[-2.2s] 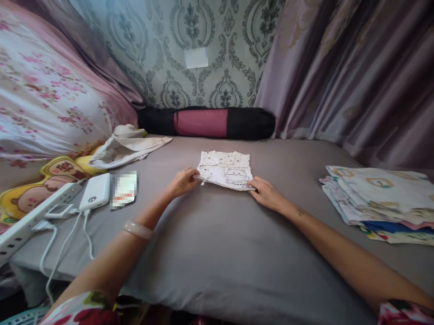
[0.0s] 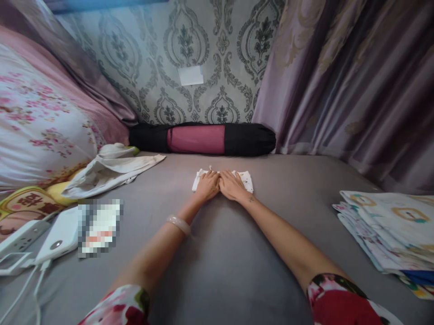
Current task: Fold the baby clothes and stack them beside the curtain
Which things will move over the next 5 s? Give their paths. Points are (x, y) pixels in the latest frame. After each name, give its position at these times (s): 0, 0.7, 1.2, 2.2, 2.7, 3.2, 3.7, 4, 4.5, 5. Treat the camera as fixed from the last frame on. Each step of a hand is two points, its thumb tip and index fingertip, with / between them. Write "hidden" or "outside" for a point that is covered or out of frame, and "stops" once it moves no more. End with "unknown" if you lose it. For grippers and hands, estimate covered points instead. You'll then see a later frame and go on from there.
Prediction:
left hand: (219, 179)/(220, 176) (214, 177)/(209, 173) (210, 176)/(205, 171) (217, 176)/(214, 171) (218, 179)/(216, 175) (204, 180)/(208, 177) (199, 177)/(203, 177) (198, 176)/(202, 176) (197, 174)/(201, 171) (193, 175)/(196, 171)
right hand: (221, 179)/(219, 174) (228, 179)/(230, 173) (234, 177)/(237, 172) (225, 177)/(226, 171) (224, 181)/(225, 174) (216, 183)/(216, 176) (211, 178)/(212, 172) (206, 180)/(210, 173) (201, 178)/(204, 171) (198, 179)/(202, 172)

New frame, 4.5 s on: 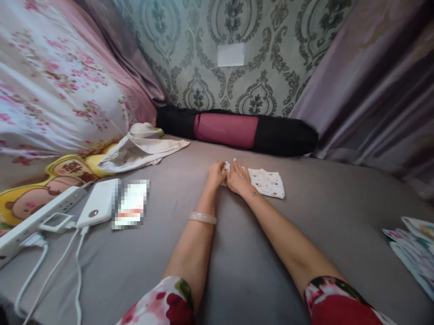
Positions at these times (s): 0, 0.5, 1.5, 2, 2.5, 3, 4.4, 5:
left hand: (223, 167)/(227, 164) (218, 167)/(222, 163) (217, 167)/(221, 161) (221, 169)/(226, 163) (231, 169)/(237, 165) (238, 177)/(243, 175) (243, 175)/(243, 174) (238, 171)/(239, 167)
right hand: (228, 172)/(231, 165) (224, 173)/(228, 166) (227, 171)/(227, 164) (227, 175)/(226, 168) (241, 174)/(241, 167) (242, 177)/(241, 170) (259, 177)/(263, 171) (266, 173)/(270, 169)

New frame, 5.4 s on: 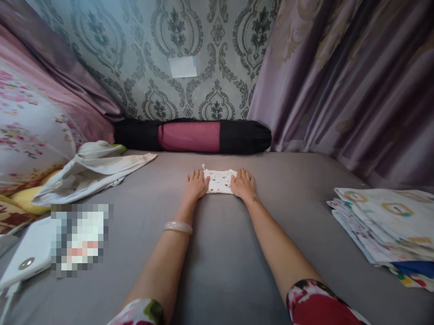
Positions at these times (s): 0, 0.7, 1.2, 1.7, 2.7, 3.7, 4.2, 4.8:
white patterned baby garment: (220, 181) (220, 182) (219, 181) (221, 175) (223, 208) stops
right hand: (233, 177)/(239, 171) (237, 176)/(238, 173) (239, 176)/(239, 174) (248, 170)/(245, 168) (260, 216)/(250, 217) (223, 205)/(221, 191) (229, 203)/(233, 191) (238, 198)/(242, 188)

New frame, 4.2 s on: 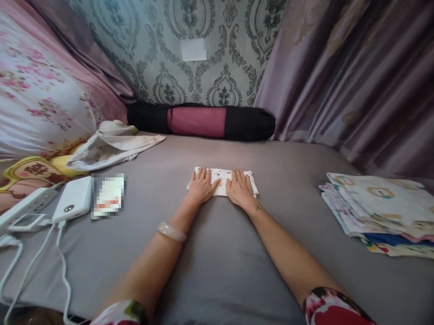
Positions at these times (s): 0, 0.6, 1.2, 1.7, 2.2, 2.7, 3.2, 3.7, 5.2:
left hand: (218, 180)/(210, 170) (208, 175)/(203, 167) (207, 177)/(204, 170) (213, 179)/(212, 172) (216, 177)/(215, 169) (220, 182)/(220, 172) (194, 170)/(198, 162) (188, 172)/(191, 164) (180, 170)/(184, 163)
right hand: (229, 180)/(234, 171) (238, 177)/(242, 169) (239, 178)/(244, 171) (228, 182)/(232, 172) (228, 179)/(231, 170) (225, 182)/(226, 172) (210, 176)/(214, 167) (209, 178)/(213, 169) (189, 176)/(193, 169)

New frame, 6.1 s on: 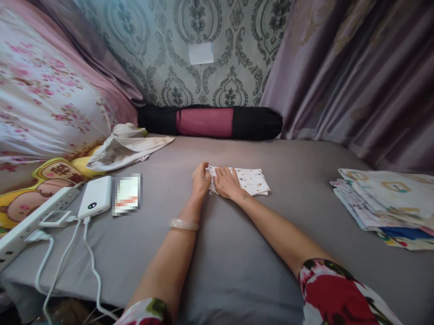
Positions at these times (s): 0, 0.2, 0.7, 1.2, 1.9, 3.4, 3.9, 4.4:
white patterned baby garment: (239, 181) (238, 180) (233, 180) (234, 180) (236, 180) (237, 180) (234, 181) (279, 172)
left hand: (205, 170)/(210, 163) (208, 172)/(213, 164) (227, 177)/(229, 173) (229, 176)/(230, 171) (229, 176)/(226, 168) (208, 171)/(204, 176) (211, 174)/(205, 176) (258, 158)/(249, 161)
right hand: (214, 177)/(215, 169) (219, 175)/(219, 167) (232, 178)/(234, 169) (238, 175)/(240, 167) (243, 175)/(246, 168) (259, 176)/(261, 185) (260, 178)/(264, 182) (310, 167)/(311, 171)

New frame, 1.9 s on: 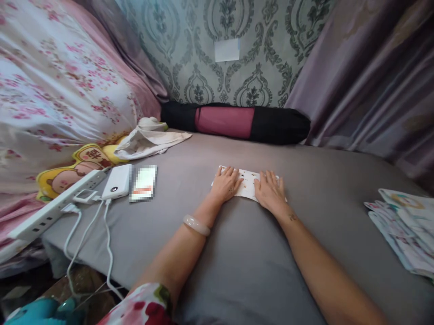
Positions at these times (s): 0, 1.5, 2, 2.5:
white patterned baby garment: (248, 184) (249, 184) (246, 185) (299, 182)
left hand: (242, 179)/(239, 171) (220, 171)/(216, 176) (223, 174)/(217, 176) (276, 164)/(266, 167)
right hand: (257, 181)/(261, 173) (275, 184)/(276, 193) (276, 186)/(280, 191) (340, 181)/(341, 186)

